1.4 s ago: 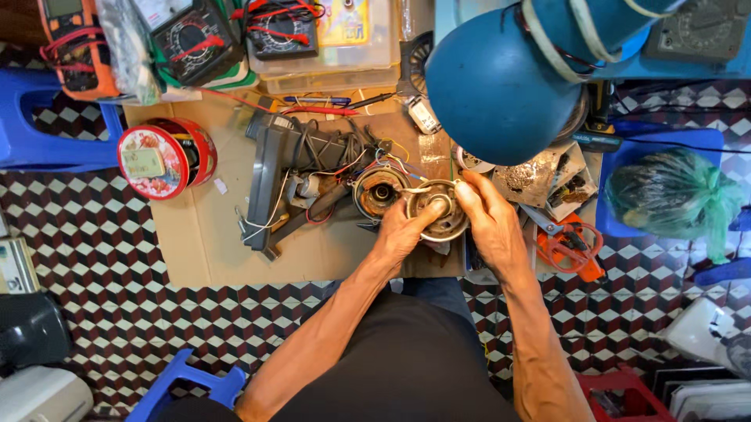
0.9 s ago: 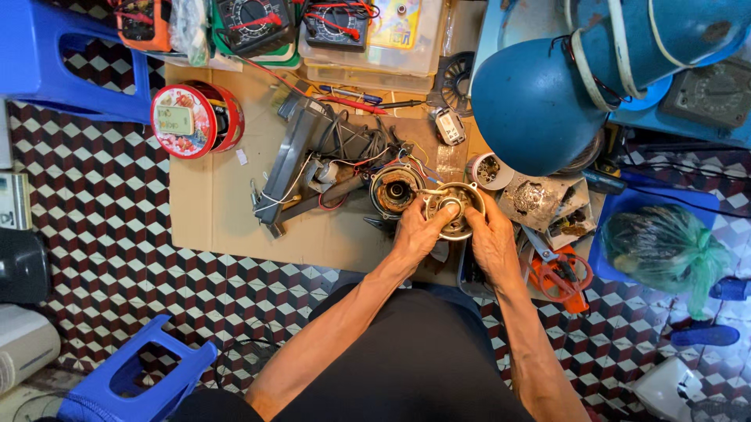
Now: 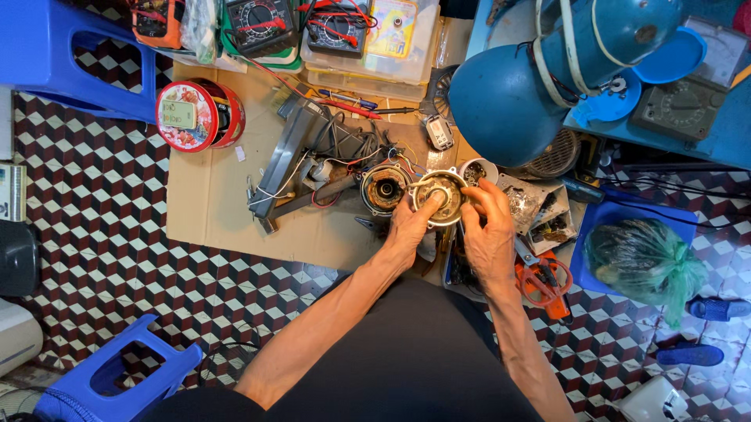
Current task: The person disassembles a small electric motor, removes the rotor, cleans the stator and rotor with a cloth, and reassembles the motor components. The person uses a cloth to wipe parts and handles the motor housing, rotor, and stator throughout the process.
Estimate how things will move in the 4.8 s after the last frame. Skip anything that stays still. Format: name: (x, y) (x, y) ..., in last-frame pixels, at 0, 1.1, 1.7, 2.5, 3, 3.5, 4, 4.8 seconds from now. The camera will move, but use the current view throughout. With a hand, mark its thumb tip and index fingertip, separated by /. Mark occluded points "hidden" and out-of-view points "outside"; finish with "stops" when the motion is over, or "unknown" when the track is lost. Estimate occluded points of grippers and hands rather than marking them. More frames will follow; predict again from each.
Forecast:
left hand: (438, 197)/(433, 188) (427, 189)/(432, 186) (429, 205)/(431, 194) (431, 208)/(430, 193) (431, 216)/(430, 192) (435, 205)/(430, 189) (442, 202)/(432, 193) (445, 201)/(436, 192)
right hand: (466, 204)/(465, 190) (434, 209)/(438, 181) (436, 212)/(440, 187) (438, 209)/(444, 189) (435, 208)/(442, 192) (441, 211)/(443, 192) stops

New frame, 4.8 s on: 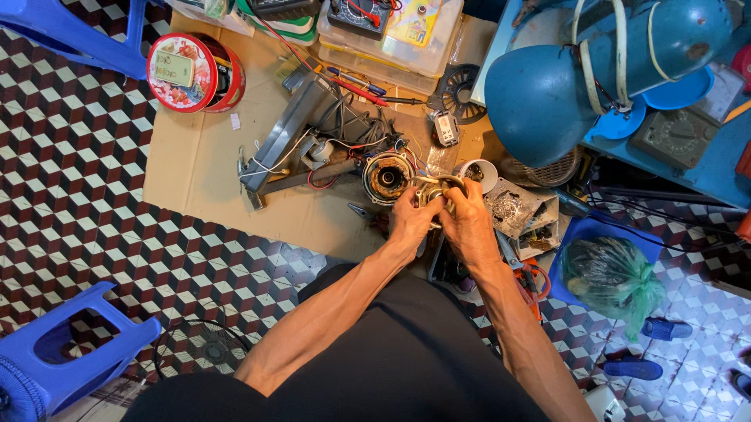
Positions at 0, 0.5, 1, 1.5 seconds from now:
right hand: (442, 209)/(442, 190) (456, 206)/(463, 188) (445, 198)/(446, 196) (442, 194)/(444, 190)

